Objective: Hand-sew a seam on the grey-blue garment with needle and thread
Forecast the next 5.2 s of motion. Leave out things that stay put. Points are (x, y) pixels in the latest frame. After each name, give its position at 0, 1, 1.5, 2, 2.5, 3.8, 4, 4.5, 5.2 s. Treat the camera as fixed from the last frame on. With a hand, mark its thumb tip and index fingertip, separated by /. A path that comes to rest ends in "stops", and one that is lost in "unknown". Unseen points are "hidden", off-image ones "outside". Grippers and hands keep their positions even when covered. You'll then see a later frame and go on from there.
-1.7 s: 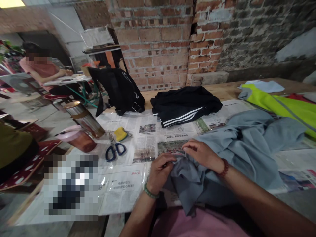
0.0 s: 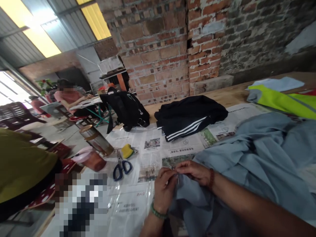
grey-blue garment: (249, 168) (250, 167) (251, 167) (250, 168) (253, 169) (249, 178) stops
sewing needle with thread: (175, 170) (179, 165) (184, 156) (183, 152) (185, 146) hidden hidden hidden hidden
left hand: (177, 177)/(179, 175) (179, 173)/(179, 175) (178, 172)/(177, 176) (179, 173)/(178, 176) (179, 173)/(178, 174) (94, 208)/(91, 198) (94, 208)/(83, 203) (100, 203)/(89, 199) (195, 177)/(192, 165)
right hand: (177, 172)/(177, 172) (181, 166)/(180, 164) (184, 153)/(186, 157) (189, 152)/(187, 151) (190, 154)/(185, 152) (185, 164)/(183, 164) (186, 163)/(183, 164) (186, 163)/(183, 164) (192, 153)/(189, 153)

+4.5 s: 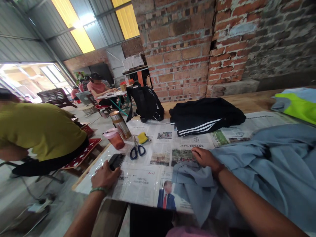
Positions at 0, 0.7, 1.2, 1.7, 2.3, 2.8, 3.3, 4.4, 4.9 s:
grey-blue garment: (254, 172) (253, 174) (252, 175) (253, 174) (268, 166) (265, 160) (263, 157) (250, 176) (251, 180)
sewing needle with thread: hidden hidden hidden hidden hidden hidden (194, 130) (214, 93) (250, 62)
left hand: (122, 167)/(113, 163) (202, 163)/(200, 154) (210, 181)/(208, 174) (208, 184)/(210, 173) (214, 194)/(215, 183) (213, 187)/(212, 182) (211, 185)/(212, 182) (217, 192)/(216, 191) (217, 193)/(214, 192)
right hand: (194, 153)/(191, 153) (200, 146)/(198, 146) (198, 153)/(194, 151) (222, 186)/(216, 179) (211, 174)/(202, 172) (200, 147)/(196, 147) (197, 133)/(194, 134) (221, 95)/(217, 95) (266, 65)/(272, 77)

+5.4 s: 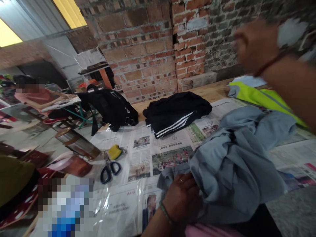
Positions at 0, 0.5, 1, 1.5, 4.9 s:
grey-blue garment: (235, 161) (231, 157) (228, 158) (238, 159) (237, 194)
left hand: (202, 195)/(200, 197) (174, 190)/(176, 178) (141, 173)/(148, 162) (189, 183)/(197, 177) unknown

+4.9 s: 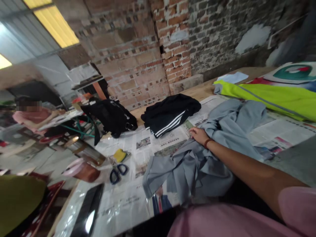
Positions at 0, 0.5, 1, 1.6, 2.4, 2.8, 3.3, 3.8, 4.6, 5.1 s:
grey-blue garment: (210, 153) (210, 153) (210, 153) (210, 153) (210, 153) (202, 141) (199, 147) (205, 142) (205, 146) (205, 146)
sewing needle with thread: hidden hidden hidden hidden hidden hidden (194, 128) (182, 121) (153, 103) (157, 76)
right hand: (189, 132)/(187, 131) (187, 132)/(184, 131) (188, 134)/(186, 134) (186, 132)/(184, 133) (187, 131)/(185, 131) (187, 131)/(185, 131) (199, 120)/(197, 119) unknown

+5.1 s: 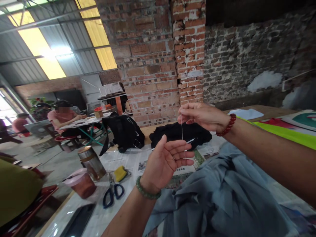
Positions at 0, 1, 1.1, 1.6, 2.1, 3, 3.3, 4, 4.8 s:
sewing needle with thread: (181, 112) (188, 76) (189, 76) (197, 72) (202, 73) (203, 89) (205, 88) (208, 80) (209, 71)
left hand: (167, 136)/(186, 143) (178, 138)/(188, 149) (182, 140)/(189, 151) (186, 147)/(188, 148) (186, 152)/(186, 153) (164, 150)/(163, 153) (163, 148)/(160, 149) (165, 155)/(163, 156) (164, 169)/(162, 171)
right hand: (180, 111)/(181, 113) (187, 83)/(187, 84) (187, 82)/(186, 83) (196, 77)/(195, 78) (202, 77)/(201, 77) (203, 90)/(203, 88) (204, 89)/(209, 85) (210, 79)/(214, 77) (212, 72)/(211, 71)

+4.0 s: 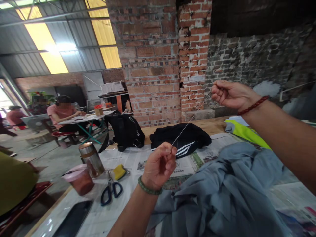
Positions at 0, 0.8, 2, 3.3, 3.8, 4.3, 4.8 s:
sewing needle with thread: (213, 84) (215, 76) (216, 85) (182, 107) (215, 84) (213, 80) (187, 99)
left hand: (171, 152)/(169, 153) (170, 165)/(168, 167) (169, 175)/(168, 176) (185, 137)/(189, 134) (181, 194)/(185, 202) (175, 210)/(178, 196) (184, 142)/(185, 134)
right hand: (215, 84)/(220, 82) (218, 77)/(217, 76) (218, 84)/(217, 84) (182, 109)/(184, 112) (218, 85)/(215, 83) (216, 81)/(215, 80) (187, 103)/(190, 106)

